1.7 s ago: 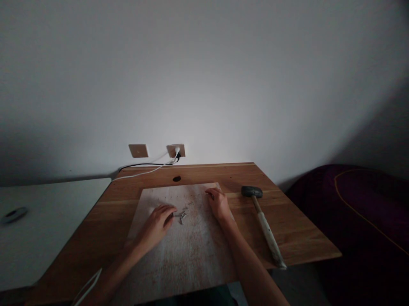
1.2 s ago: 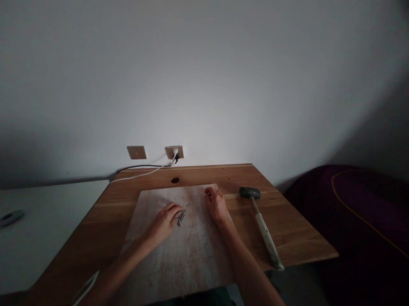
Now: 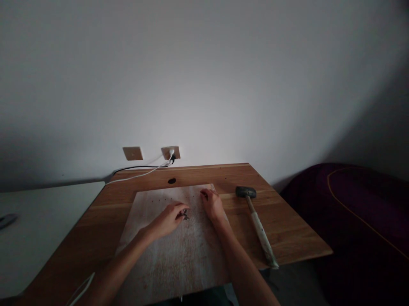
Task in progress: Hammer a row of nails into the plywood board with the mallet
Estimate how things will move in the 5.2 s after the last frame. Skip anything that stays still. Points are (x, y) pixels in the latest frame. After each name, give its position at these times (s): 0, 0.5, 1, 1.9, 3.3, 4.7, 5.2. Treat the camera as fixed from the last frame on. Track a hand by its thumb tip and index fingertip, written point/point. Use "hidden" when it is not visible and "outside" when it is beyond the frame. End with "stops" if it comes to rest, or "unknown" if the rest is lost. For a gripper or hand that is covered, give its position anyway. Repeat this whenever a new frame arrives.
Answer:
black-headed mallet with white handle: (256, 219) (256, 219) (256, 219) (256, 219) (256, 219) (256, 219) (239, 193)
pile of small metal nails: (185, 215) (185, 218) (187, 221) (189, 219) (193, 217) (196, 222) (196, 222)
left hand: (181, 216)/(191, 210) (183, 221)/(191, 215) (188, 232)/(193, 216) (188, 226)/(193, 214) (191, 223)/(201, 213) (202, 195)/(203, 193) (202, 195)/(202, 195)
right hand: (203, 194)/(198, 193) (204, 195)/(199, 193) (204, 194)/(200, 193) (203, 194)/(199, 193) (203, 194)/(200, 194) (216, 184)/(213, 185) (235, 192)/(236, 193)

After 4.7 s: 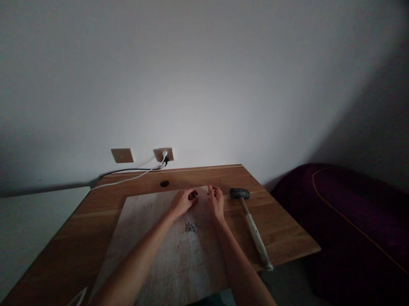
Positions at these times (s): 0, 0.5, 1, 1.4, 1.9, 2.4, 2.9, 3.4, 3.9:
black-headed mallet with white handle: (250, 220) (232, 195) (239, 214) (217, 195) (208, 218) (216, 204) (215, 199) (212, 212) (209, 210)
left hand: (197, 199)/(198, 196) (197, 198)/(196, 198) (196, 200)/(197, 198) (196, 198)/(196, 200) (196, 198)/(197, 198) (198, 199)/(196, 199) (201, 203)/(196, 186) (199, 200)/(197, 196) (202, 203)/(196, 188)
right hand: (211, 187)/(208, 188) (230, 195)/(231, 195) (229, 203)/(234, 206) (210, 195)/(212, 193) (201, 220)/(209, 214) (211, 212)/(219, 217) (209, 211)/(216, 215) (208, 219)/(214, 223) (206, 215)/(212, 221)

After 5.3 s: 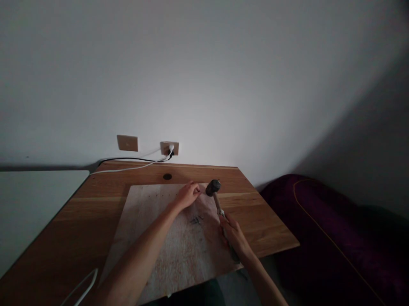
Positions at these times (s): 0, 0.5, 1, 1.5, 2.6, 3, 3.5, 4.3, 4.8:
black-headed mallet with white handle: (221, 213) (216, 211) (221, 214) (222, 215) (222, 214) (222, 214) (221, 214) (217, 216) (209, 209)
left hand: (198, 193)/(199, 193) (201, 197)/(199, 182) (202, 191)/(200, 195) (199, 218)/(204, 222) (189, 193)/(192, 192) (193, 193)/(193, 192) (192, 192)/(192, 193) (191, 193)/(190, 193) (192, 197)/(191, 185)
right hand: (218, 214)/(220, 223) (212, 213)/(215, 221) (218, 214)/(219, 222) (218, 214)/(219, 222) (219, 214)/(219, 222) (219, 215)/(220, 224) (219, 215)/(219, 224) (213, 218)/(214, 228) (206, 211)/(207, 219)

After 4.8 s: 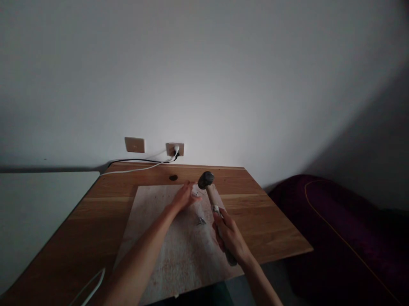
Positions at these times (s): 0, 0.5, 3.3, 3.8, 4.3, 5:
black-headed mallet with white handle: (216, 210) (227, 219) stops
small metal nail: hidden hidden hidden (196, 208) (190, 189) (191, 192)
left hand: (198, 198)/(197, 186) (197, 194)/(197, 195) (199, 221)/(199, 221) (194, 208)/(195, 212) (186, 192)/(191, 191) (189, 194)/(193, 193)
right hand: (213, 212)/(214, 221) (224, 220)/(226, 231) (223, 223)/(218, 228) (224, 222)/(219, 227) (223, 222)/(220, 230) (223, 223)/(220, 231)

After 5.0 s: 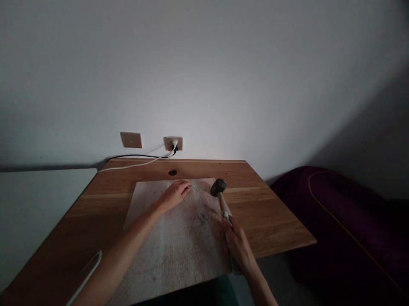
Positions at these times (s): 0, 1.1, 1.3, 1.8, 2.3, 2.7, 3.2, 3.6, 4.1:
black-headed mallet with white handle: (226, 215) (226, 215) (226, 215) (214, 206) (211, 205) (203, 207) (212, 207) (212, 212) (223, 219)
left hand: (188, 189)/(192, 188) (190, 190)/(192, 190) (190, 189)/(193, 189) (190, 190)/(191, 189) (191, 190)/(190, 187) (192, 195)/(191, 181) (191, 192)/(192, 180) (192, 194)/(191, 177) (202, 215)/(207, 216)
right hand: (222, 217)/(220, 225) (221, 217)/(220, 226) (221, 217)/(220, 226) (210, 207)/(212, 218) (206, 207)/(208, 218) (201, 210)/(203, 220) (208, 208)/(209, 216) (208, 215)/(210, 225) (219, 220)/(218, 229)

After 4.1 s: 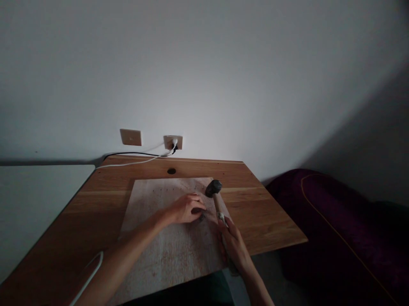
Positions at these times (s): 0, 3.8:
left hand: (201, 213)/(206, 214) (179, 185)/(181, 186)

